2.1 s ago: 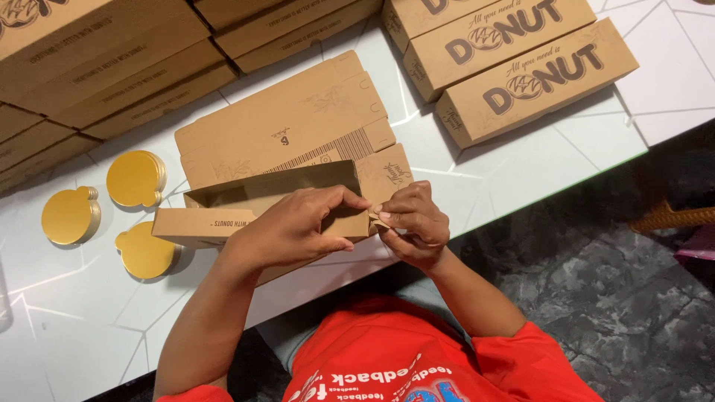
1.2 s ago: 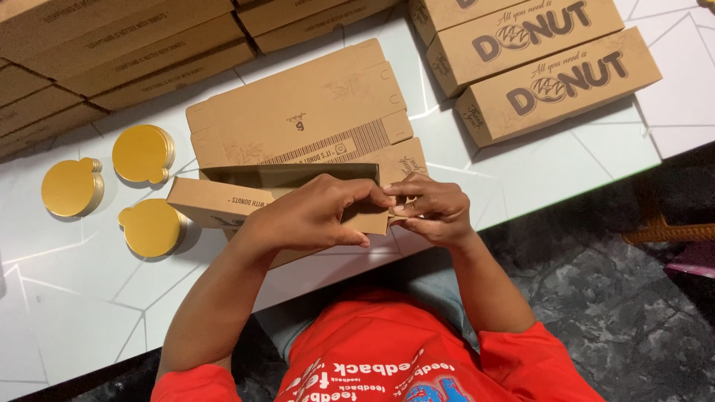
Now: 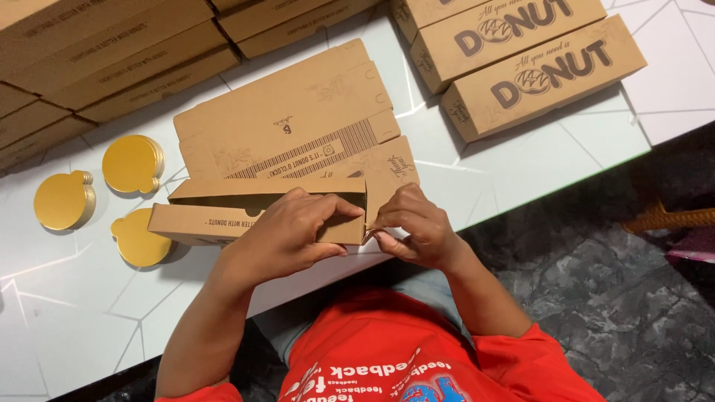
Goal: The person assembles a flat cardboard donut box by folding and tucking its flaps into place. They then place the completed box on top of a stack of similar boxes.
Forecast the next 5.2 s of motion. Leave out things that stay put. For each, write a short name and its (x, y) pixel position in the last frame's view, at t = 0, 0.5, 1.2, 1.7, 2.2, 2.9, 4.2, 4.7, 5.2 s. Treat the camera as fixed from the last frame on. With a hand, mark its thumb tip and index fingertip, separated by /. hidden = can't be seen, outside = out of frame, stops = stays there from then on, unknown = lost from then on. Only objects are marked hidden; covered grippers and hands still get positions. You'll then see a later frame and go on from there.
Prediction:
brown cardboard donut box: (261, 212) (260, 212) (259, 206) (257, 205) (287, 200) (286, 184) (287, 172) (282, 146) (300, 170)
left hand: (347, 256)/(357, 213) (346, 258)/(357, 220) (349, 257)/(364, 219) (347, 259)/(360, 221) (267, 222)/(231, 149) (240, 225)/(218, 188) (247, 208)/(178, 168) (269, 172)/(226, 150) (301, 240)/(265, 155)
right hand: (374, 230)/(375, 227) (370, 228)/(369, 225) (372, 225)/(373, 221) (369, 226)/(362, 208) (378, 207)/(376, 210) (372, 174)/(358, 144) (358, 193)/(362, 98) (346, 220)/(355, 158) (358, 195)/(368, 193)

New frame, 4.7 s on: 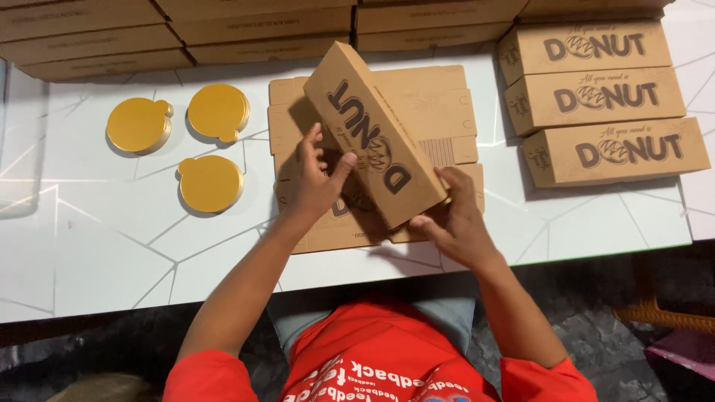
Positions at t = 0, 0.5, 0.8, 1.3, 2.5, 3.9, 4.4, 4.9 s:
brown cardboard donut box: (374, 136) (395, 162) (393, 166) (385, 161) (383, 161) (379, 153) stops
left hand: (353, 156)/(314, 125) (373, 227)/(364, 139) (301, 207)/(286, 151) (298, 140)/(280, 102) (294, 201)/(308, 161) (370, 193)/(362, 124) (344, 194)/(331, 127) (335, 193)/(332, 149)
right hand: (412, 222)/(439, 168) (429, 203)/(439, 203) (477, 172)/(500, 121) (476, 167)/(474, 108) (468, 190)/(454, 148) (389, 193)/(387, 128) (424, 184)/(426, 129) (435, 185)/(439, 141)

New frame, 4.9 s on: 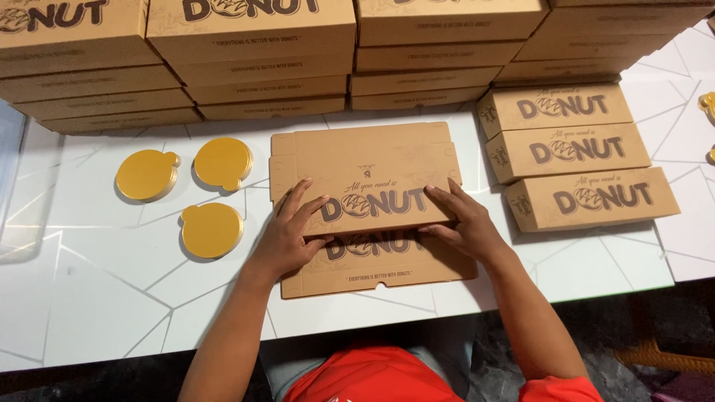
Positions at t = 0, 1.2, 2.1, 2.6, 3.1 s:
brown cardboard donut box: (372, 201) (457, 151) (587, 95) stops
left hand: (330, 238)/(327, 198) (341, 230)/(323, 183) (341, 232)/(331, 188) (339, 229)/(339, 219) (342, 246)/(331, 209)
right hand: (425, 231)/(427, 189) (499, 157)/(550, 156) (625, 104)/(655, 114) (590, 115)/(626, 96) (423, 220)/(425, 192)

